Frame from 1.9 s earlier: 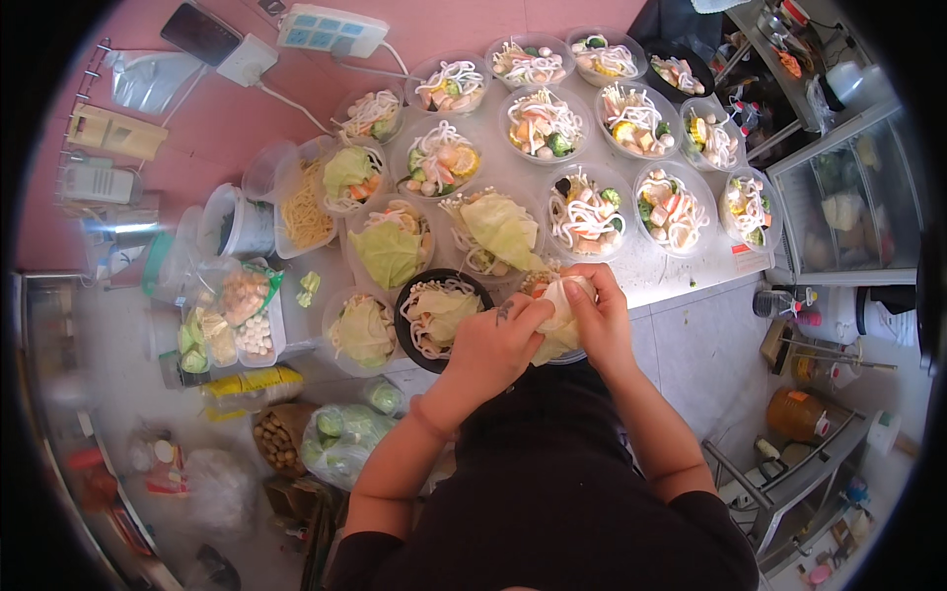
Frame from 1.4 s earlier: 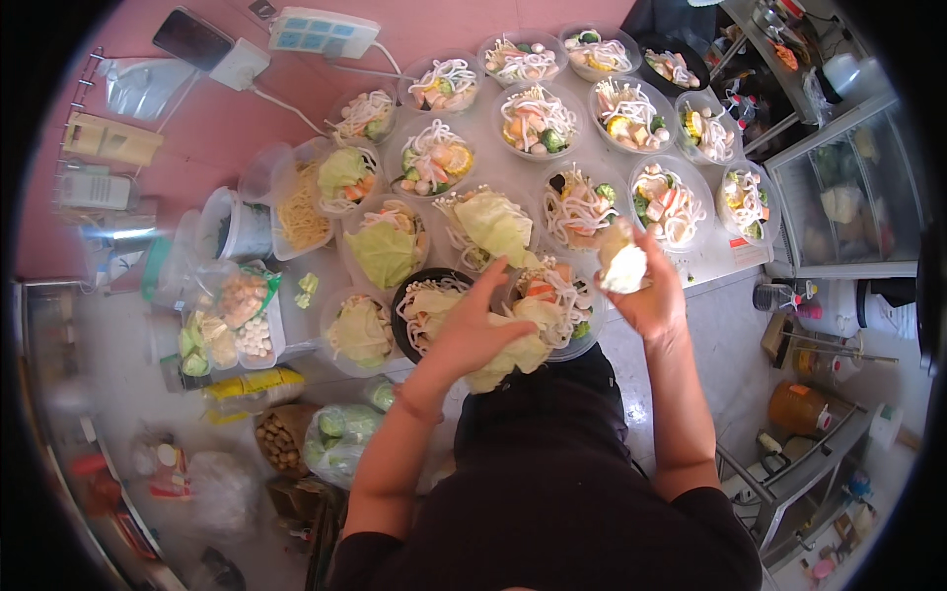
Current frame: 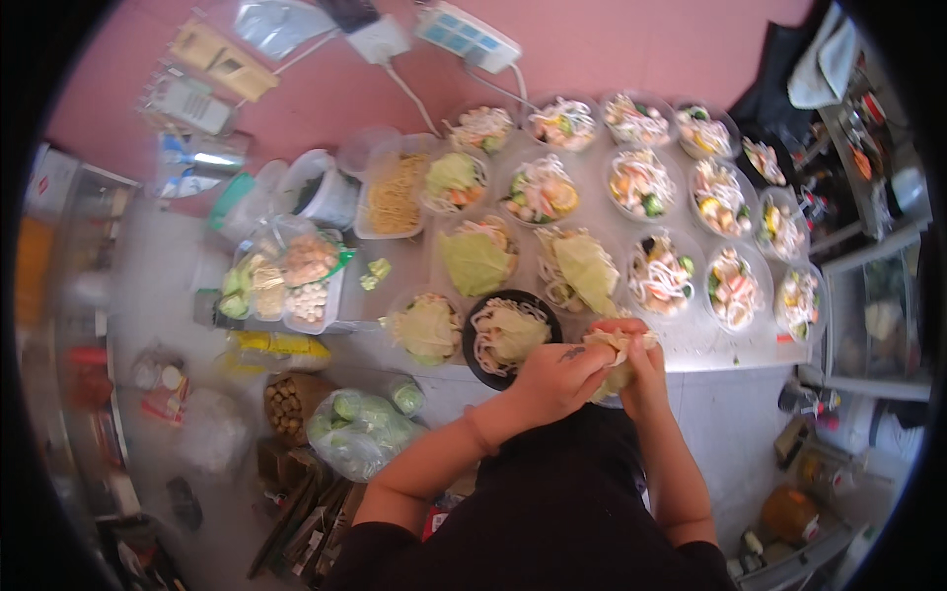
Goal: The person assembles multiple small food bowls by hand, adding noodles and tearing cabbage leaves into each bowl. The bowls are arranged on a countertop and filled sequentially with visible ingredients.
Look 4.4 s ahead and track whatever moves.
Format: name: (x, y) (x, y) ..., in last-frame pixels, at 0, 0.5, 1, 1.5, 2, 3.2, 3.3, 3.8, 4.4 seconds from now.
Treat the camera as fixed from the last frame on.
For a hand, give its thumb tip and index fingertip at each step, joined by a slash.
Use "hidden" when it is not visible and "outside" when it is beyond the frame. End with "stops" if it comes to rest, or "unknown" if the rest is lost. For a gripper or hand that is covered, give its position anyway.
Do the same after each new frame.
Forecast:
pale cabbage leaves: (614, 356) (616, 334) (641, 320) (638, 357) (651, 366) (486, 429) (484, 429) (480, 432) (512, 419)
pale cabbage scrap: hidden hidden (414, 510) (452, 479) hidden hidden hidden hidden hidden
small pale cabbage leaf piece: hidden hidden hidden hidden hidden (638, 336) (646, 333) (653, 339) (647, 290)
left hand: (605, 369)/(606, 363) (610, 375)/(611, 367) (403, 491)/(396, 481) (443, 454)/(426, 416) (606, 384)/(630, 346) (453, 377)/(468, 364) (452, 377)/(467, 364) (450, 379)/(465, 367) (472, 368)/(487, 356)
right hand: (625, 336)/(611, 330) (639, 302)/(628, 306) (657, 311)/(642, 286) (651, 332)/(637, 313) (655, 342)/(634, 324) (640, 359)/(648, 331) (649, 354)/(653, 331) (656, 352)/(664, 330) (628, 342)/(624, 299)

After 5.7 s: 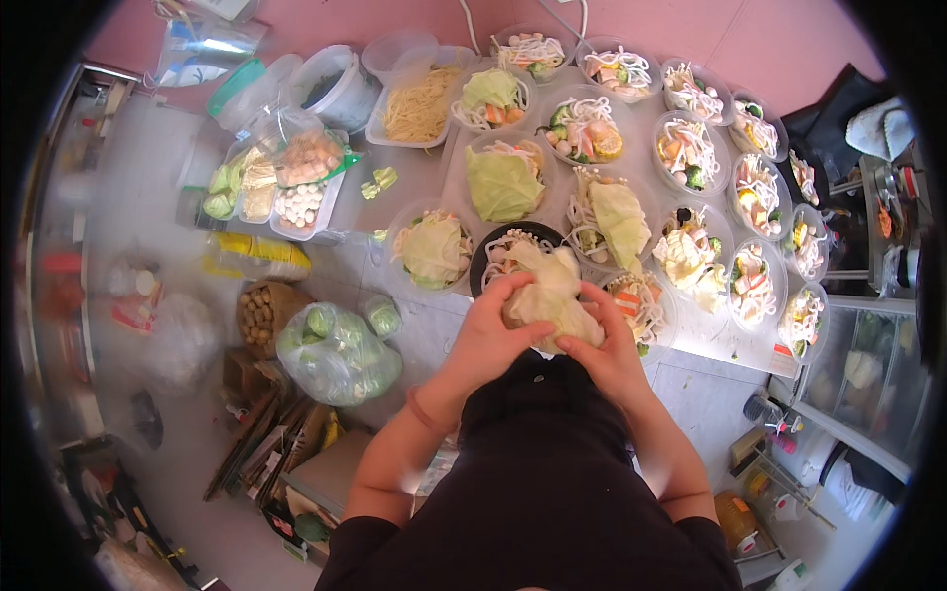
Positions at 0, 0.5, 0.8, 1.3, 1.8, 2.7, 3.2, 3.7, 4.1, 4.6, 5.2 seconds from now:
pale cabbage leaves: (550, 297) (538, 299) (539, 309) (561, 296) (569, 298) (678, 315) (586, 311) (557, 325) (560, 323) (588, 292) (624, 253)
left hand: (550, 330)/(535, 276) (511, 316)/(503, 306) (515, 322)/(510, 328) (518, 326)/(498, 328) (500, 309)/(490, 294) (509, 278)/(526, 248) (565, 318)/(570, 271) (529, 324)/(524, 296) (528, 348)/(522, 297) (441, 275)/(446, 261) (517, 269)/(517, 242)
right hand: (561, 340)/(568, 298) (568, 292)/(570, 279) (560, 289)/(559, 282) (640, 261)/(618, 255) (570, 315)/(575, 286) (663, 319)/(652, 306) (581, 329)/(579, 303) (560, 332)/(580, 321) (558, 319)/(569, 309) (583, 291)/(588, 269) (630, 265)/(632, 236)

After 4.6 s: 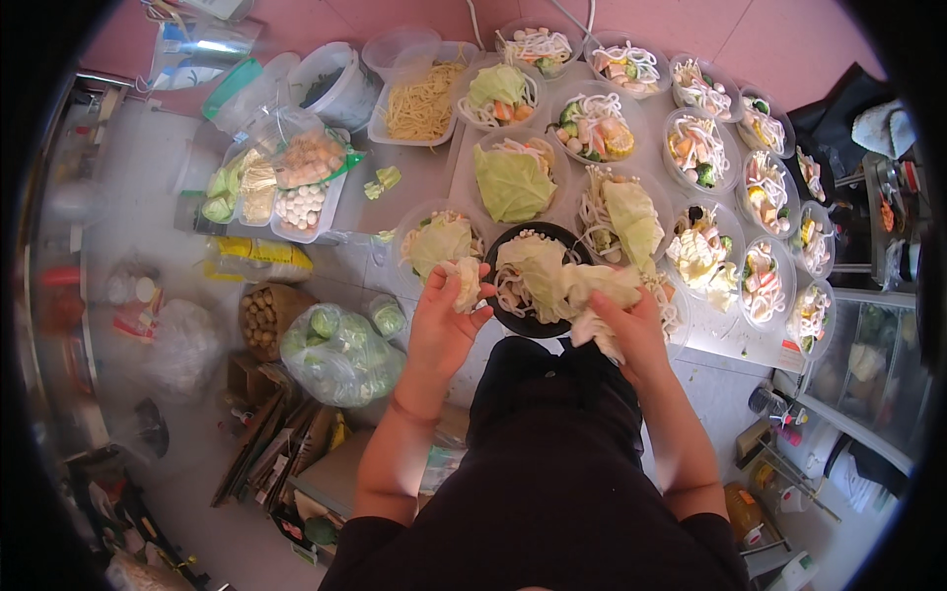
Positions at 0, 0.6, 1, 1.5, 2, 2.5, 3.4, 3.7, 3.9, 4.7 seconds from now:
green cabbage wedge: hidden hidden hidden (229, 178) (229, 178) (238, 182) (218, 292) (283, 349) (369, 405) (691, 434)
pale cabbage leaves: (601, 293) (642, 252) (603, 123) (595, 124) stops
left hand: (454, 279)/(459, 264) (534, 273)/(532, 244) (575, 135)/(555, 114) (359, 328)/(352, 318) (286, 387)/(281, 380) (276, 390)/(275, 387) (218, 307)/(213, 266) (279, 354)/(261, 329) (358, 407)/(346, 373) (658, 434)/(677, 431)
right hand: (599, 293)/(602, 269) (645, 266)/(647, 236) (636, 118)/(632, 108) (541, 78)/(530, 69) (244, 209)/(242, 201) (244, 176)/(229, 160) (232, 320)/(244, 267) (308, 378)/(300, 333) (385, 421)/(389, 402) (643, 436)/(703, 417)

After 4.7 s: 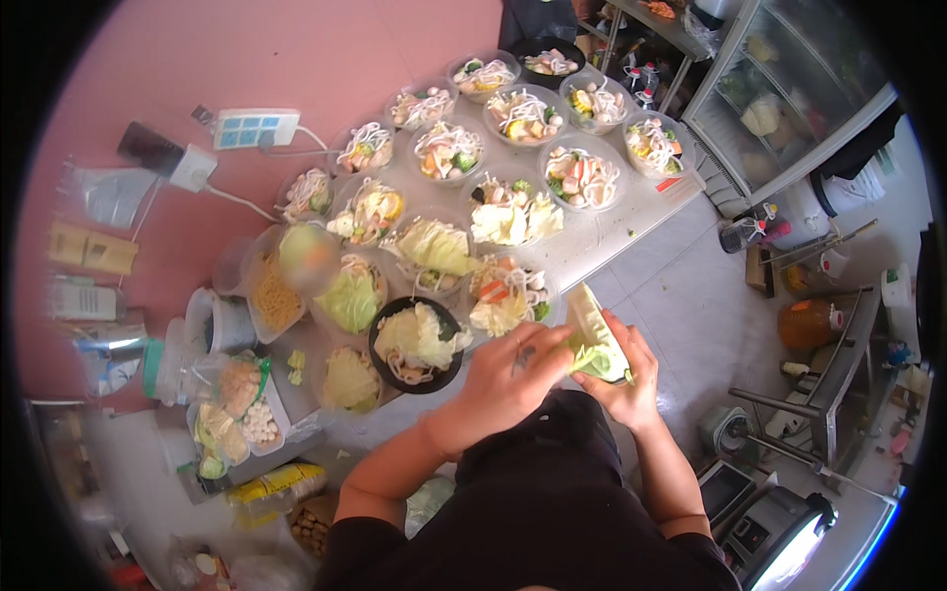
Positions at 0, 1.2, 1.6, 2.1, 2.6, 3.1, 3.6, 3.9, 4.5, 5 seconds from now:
green cabbage wedge: (595, 338) (673, 203) (669, 209) (674, 200) (656, 208) (654, 201) (638, 202) (637, 221) (630, 308) (596, 310)
green cabbage leaf: hidden (551, 170) (528, 164) (589, 185) (578, 181) stops
pale cabbage scrap: hidden hidden hidden hidden hidden hidden hidden (612, 239) (577, 423) hidden
left hand: (564, 366)/(566, 351) (547, 143)/(561, 138) (545, 136)/(556, 131) (579, 160)/(569, 147) (648, 186)/(631, 142) (631, 193)/(611, 165) (610, 213)/(588, 177) (611, 248)/(595, 232) (572, 448)/(573, 459) (635, 388)/(577, 418)
right hand: (576, 377)/(604, 315) (696, 194)/(669, 192) (693, 204)/(666, 200) (694, 216)/(669, 199) (651, 257)/(666, 194) (659, 255)/(654, 189) (659, 246)/(631, 184) (667, 251)/(620, 208) (666, 295)/(613, 295) (643, 301)/(568, 311)

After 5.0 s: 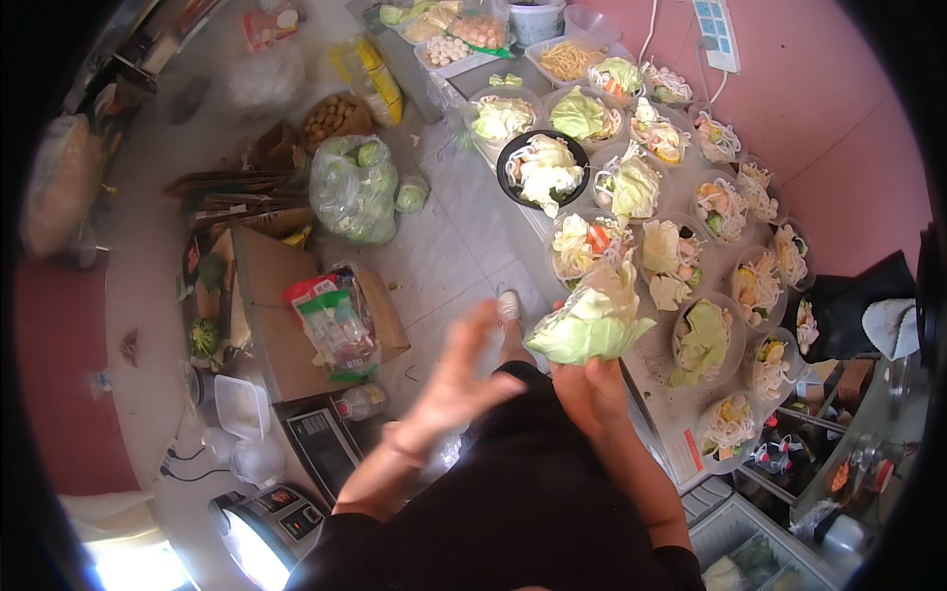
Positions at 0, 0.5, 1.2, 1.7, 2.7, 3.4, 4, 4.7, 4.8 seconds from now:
green cabbage wedge: (592, 319) (616, 362) (628, 363) (707, 365) hidden (706, 412) stops
large green cabbage leaf: hidden hidden (585, 378) (623, 392) (686, 394) (660, 400) (669, 399) (630, 363) (629, 363)
left hand: (504, 368)/(479, 306) (564, 369)/(572, 315) (554, 368)/(563, 370) (576, 406)/(596, 412) (655, 415)/(671, 388) (678, 375)/(689, 364) (671, 378)/(674, 363) (618, 352)/(620, 338) (616, 350)/(616, 335)
right hand: (600, 366)/(587, 299) (641, 400)/(656, 341) (671, 386)/(670, 349) (723, 403)/(711, 367) (698, 436)/(726, 390) (689, 382)/(681, 355) (687, 380)/(692, 373) (639, 335)/(647, 333) (637, 335)/(647, 333)

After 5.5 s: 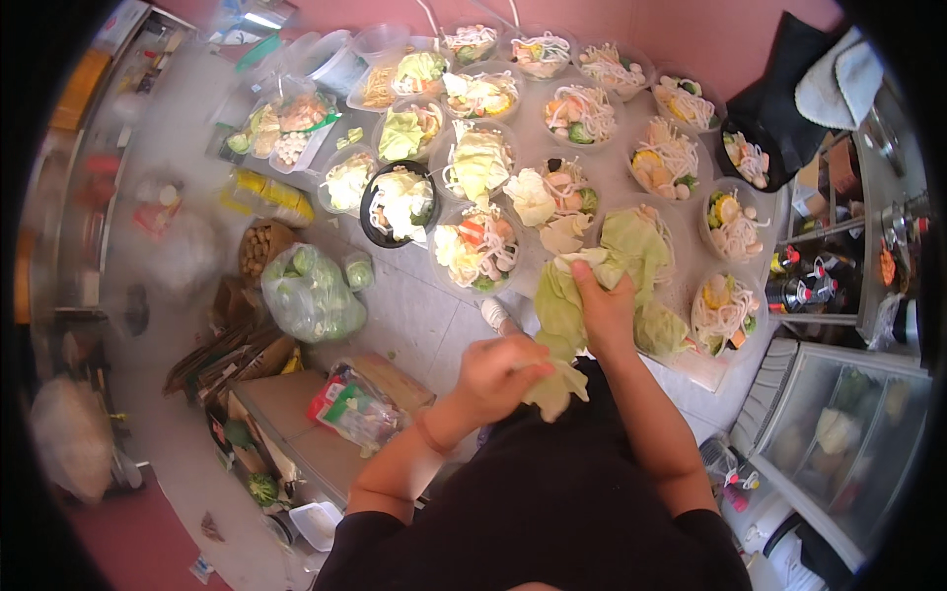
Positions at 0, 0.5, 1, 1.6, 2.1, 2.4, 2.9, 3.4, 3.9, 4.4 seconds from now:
small pale cabbage leaf piece: (530, 197) (530, 197) (530, 197) (530, 197) (530, 197) (530, 197) (530, 197) (528, 193) (568, 177) (565, 176)
green cabbage leaf: (635, 244) (635, 244) (635, 244) (635, 244) (635, 244) (628, 240) (685, 209) (630, 229) stops
large green cabbage leaf: (570, 303) (589, 306) (606, 337) (541, 289) (484, 264) (474, 281) (460, 291) (438, 300) (413, 302) (394, 310)
torn green cabbage leaf half: hidden hidden hidden (789, 356) (731, 303) stops
left hand: (549, 360)/(542, 357) (333, 425)/(320, 419) (581, 346)/(583, 325) (528, 279)/(527, 265) (470, 258)/(464, 243) (460, 278)/(456, 265) (448, 286)/(444, 272) (422, 295)/(417, 285) (400, 301)/(395, 291) (383, 310)/(377, 301)
right hand: (570, 264)/(571, 260) (623, 287)/(622, 268) (636, 328)/(631, 303) (770, 349)/(801, 338) (640, 309)/(636, 290) (641, 269)/(642, 240) (690, 233)/(695, 207) (548, 221)/(536, 186) (593, 198)/(586, 165) (585, 206)/(579, 197)

